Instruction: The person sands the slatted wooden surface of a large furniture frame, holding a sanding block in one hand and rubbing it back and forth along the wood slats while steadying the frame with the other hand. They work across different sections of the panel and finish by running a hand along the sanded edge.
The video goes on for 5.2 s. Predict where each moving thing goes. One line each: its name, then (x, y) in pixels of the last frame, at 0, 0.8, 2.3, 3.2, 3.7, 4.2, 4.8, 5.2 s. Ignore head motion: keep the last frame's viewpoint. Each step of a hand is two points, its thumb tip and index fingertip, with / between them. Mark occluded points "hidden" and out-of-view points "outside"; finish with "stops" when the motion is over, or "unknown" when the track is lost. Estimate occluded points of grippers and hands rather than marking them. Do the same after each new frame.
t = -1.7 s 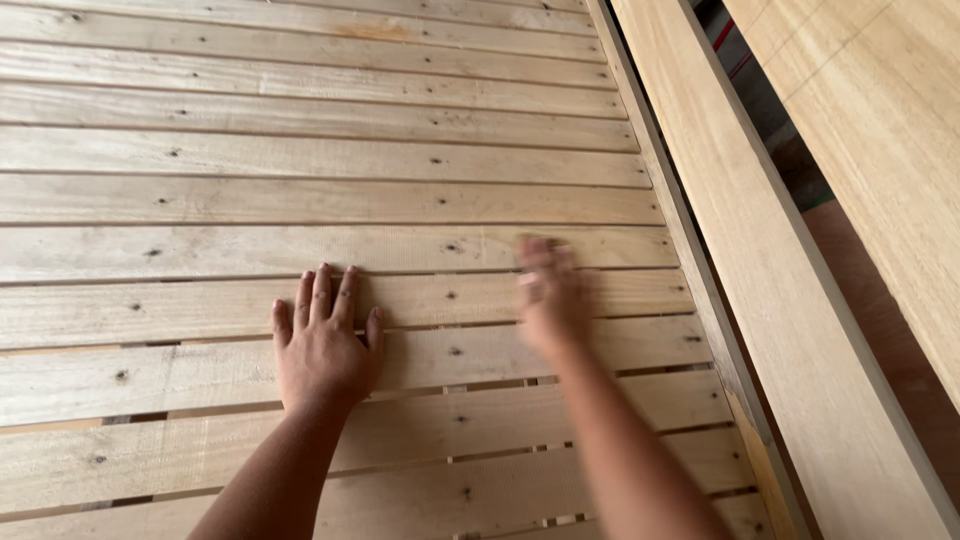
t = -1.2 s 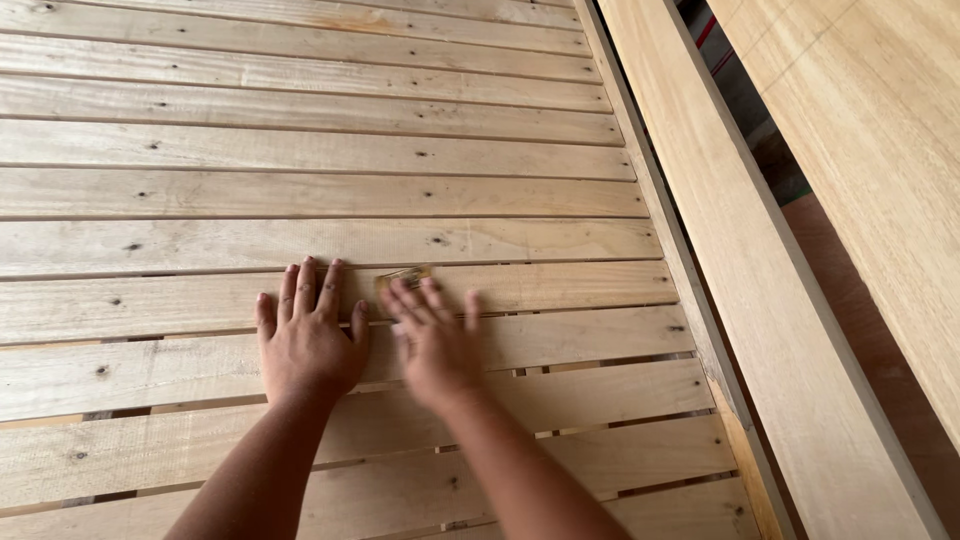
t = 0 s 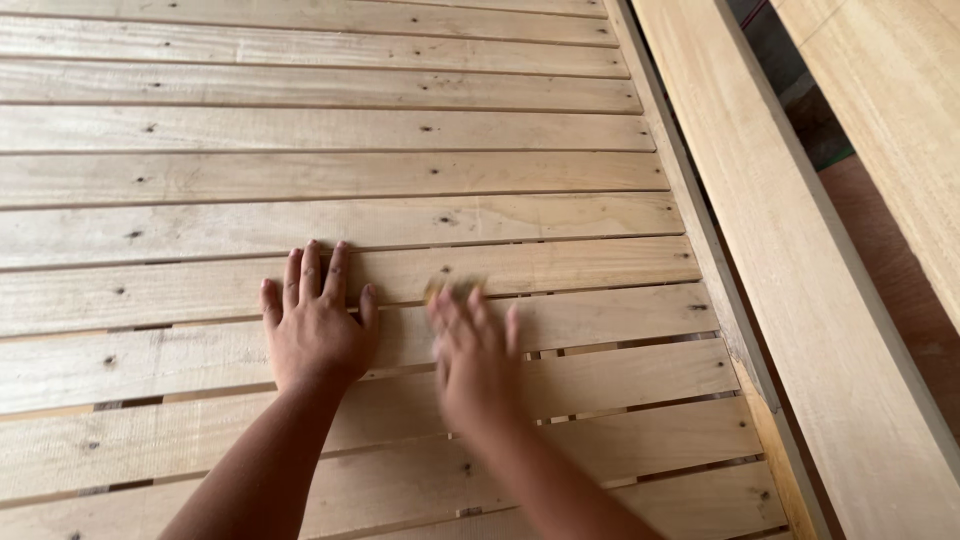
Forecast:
small yellow and black sanding pad: (456, 297) (507, 241) (525, 252) (523, 302) (533, 297) (542, 311) (565, 298) (590, 285)
right hand: (448, 335)/(432, 292) (494, 277)/(492, 239) (505, 278)/(509, 251) (512, 334)/(510, 298) (519, 327)/(520, 294) (522, 344)/(525, 309) (552, 327)/(553, 297) (573, 313)/(578, 271)

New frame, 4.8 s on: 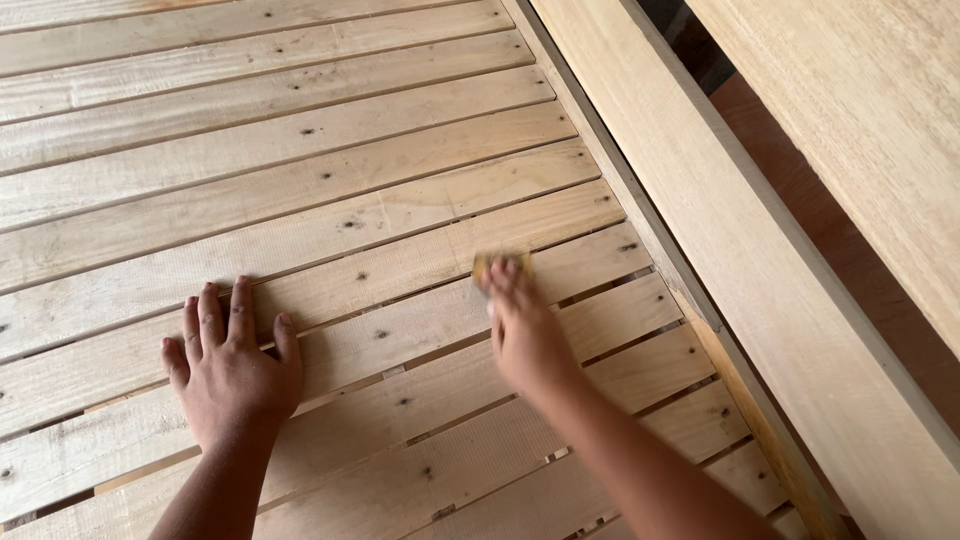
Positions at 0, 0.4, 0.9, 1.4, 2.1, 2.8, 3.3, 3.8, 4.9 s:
small yellow and black sanding pad: (502, 270) (522, 251) (544, 219) (580, 184) (587, 227) (589, 187) (357, 291) (408, 253) (550, 201)
right hand: (496, 302)/(490, 272) (513, 283)/(507, 240) (530, 247)/(529, 204) (562, 202)/(567, 176) (567, 246)/(571, 212) (561, 209)/(575, 177) (375, 318)/(361, 295) (413, 277)/(410, 238) (552, 229)/(537, 194)

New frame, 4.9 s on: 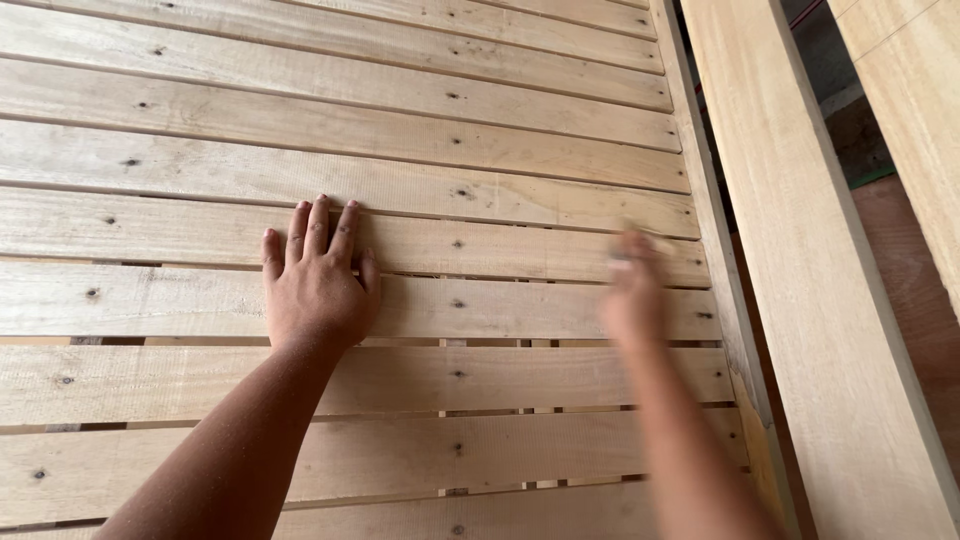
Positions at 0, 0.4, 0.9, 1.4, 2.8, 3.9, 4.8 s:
small yellow and black sanding pad: (636, 245) (462, 240) (685, 267) (577, 265) (652, 209) (453, 345) (541, 291)
right hand: (627, 271)/(625, 234) (445, 267)/(431, 230) (648, 258)/(657, 242) (562, 291)/(548, 251) (617, 228)/(632, 192) (422, 405)/(419, 342) (526, 328)/(522, 274)

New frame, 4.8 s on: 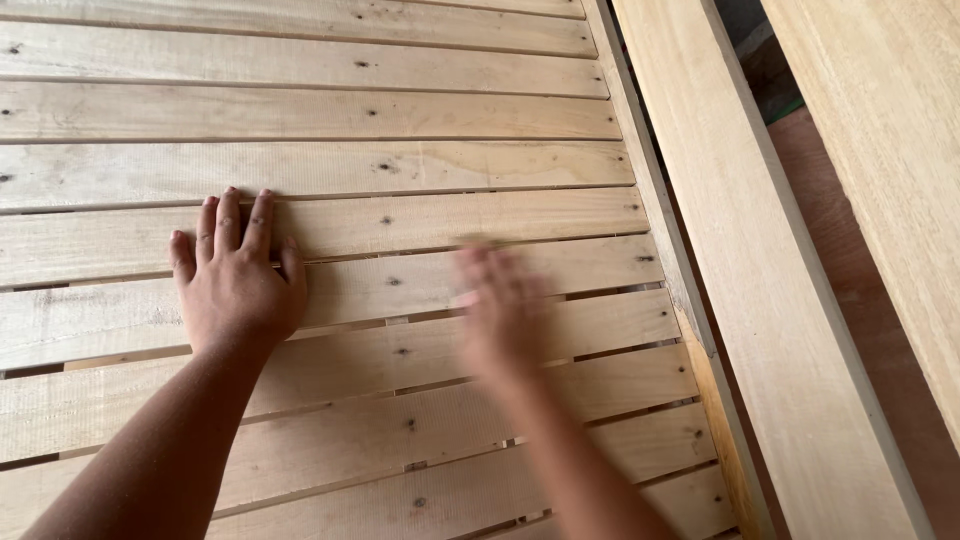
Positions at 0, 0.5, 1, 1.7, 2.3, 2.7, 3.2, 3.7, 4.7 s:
small yellow and black sanding pad: (485, 256) (401, 277) (544, 244) (452, 196) (555, 200) (520, 242) (373, 327) (547, 304) (264, 407)
left hand: (284, 243)/(261, 189) (283, 241)/(258, 187) (281, 245)/(258, 191) (283, 243)/(258, 189) (284, 246)/(259, 192) (281, 243)/(255, 190) (277, 240)/(254, 187) (284, 229)/(257, 178) (271, 434)/(289, 366)
right hand: (475, 296)/(463, 242) (374, 328)/(379, 273) (507, 265)/(532, 220) (418, 221)/(438, 173) (523, 211)/(540, 170) (520, 276)/(505, 224) (370, 382)/(359, 330) (522, 348)/(537, 291) (613, 387)/(635, 346)

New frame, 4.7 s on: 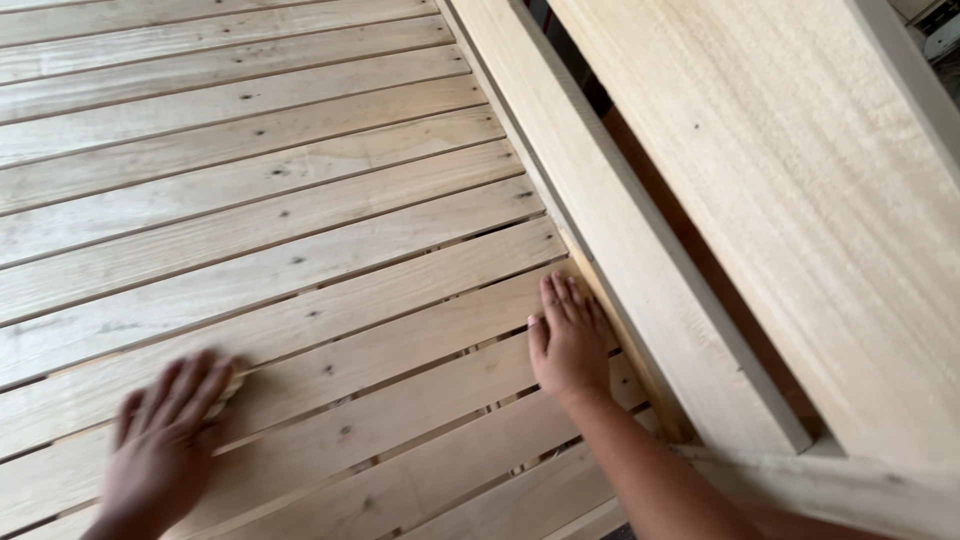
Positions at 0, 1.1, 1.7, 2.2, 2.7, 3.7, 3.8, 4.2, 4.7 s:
small yellow and black sanding pad: (214, 388) (275, 373) (280, 377) (492, 296) (514, 280) (429, 395) (513, 388) (400, 453) outside
left hand: (225, 411)/(230, 353) (318, 371)/(315, 334) (330, 388)/(329, 346) (529, 322)/(539, 289) (530, 299)/(554, 282) (467, 417)/(481, 392) (559, 430)/(560, 395) (454, 486)/(464, 437) outside
right hand: (535, 317)/(548, 277) (553, 386)/(578, 329) (569, 407)/(596, 347) (551, 382)/(583, 325) (552, 387)/(586, 330) (580, 361)/(588, 315) (575, 359)/(581, 311) (494, 378)/(504, 327) (404, 441)/(425, 382)

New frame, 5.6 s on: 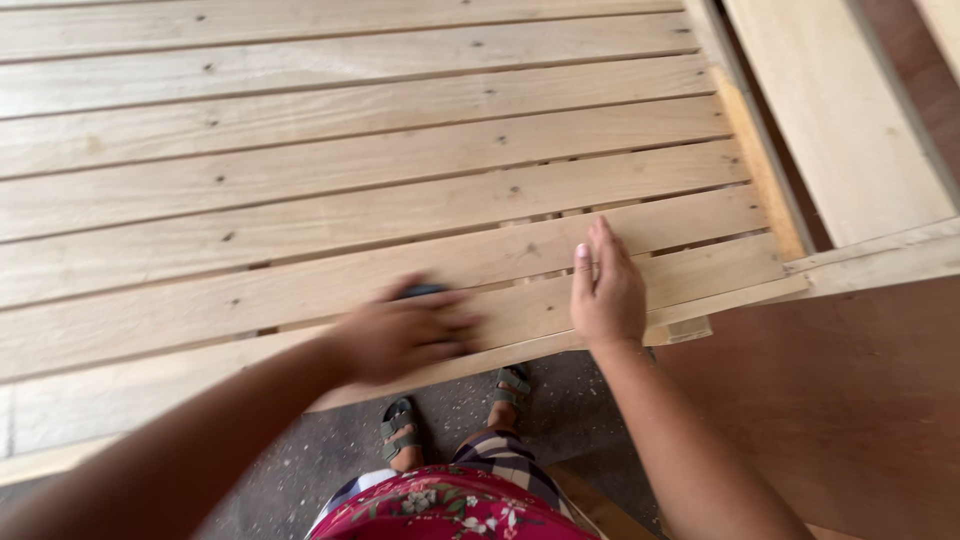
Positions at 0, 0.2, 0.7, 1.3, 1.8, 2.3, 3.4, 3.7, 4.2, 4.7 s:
small yellow and black sanding pad: (427, 306) (170, 379) (511, 291) (22, 346) (502, 250) (63, 325) (265, 217) (455, 179) (385, 137) (158, 186)
left hand: (447, 355)/(470, 346) (198, 411)/(249, 373) (539, 333)/(554, 324) (54, 362)/(91, 335) (536, 275)/(550, 256) (87, 366)/(112, 324) (307, 197)/(289, 170) (474, 196)/(484, 161) (420, 152)/(425, 109) (221, 145)/(208, 115)
right hand: (586, 243)/(600, 213) (585, 244)/(601, 215) (583, 245)/(602, 215) (572, 247)/(595, 217) (577, 249)/(597, 218) (575, 253)/(597, 219) (517, 142)/(515, 103) (531, 134)/(524, 106) (526, 145)/(523, 106) (508, 151)/(522, 102)

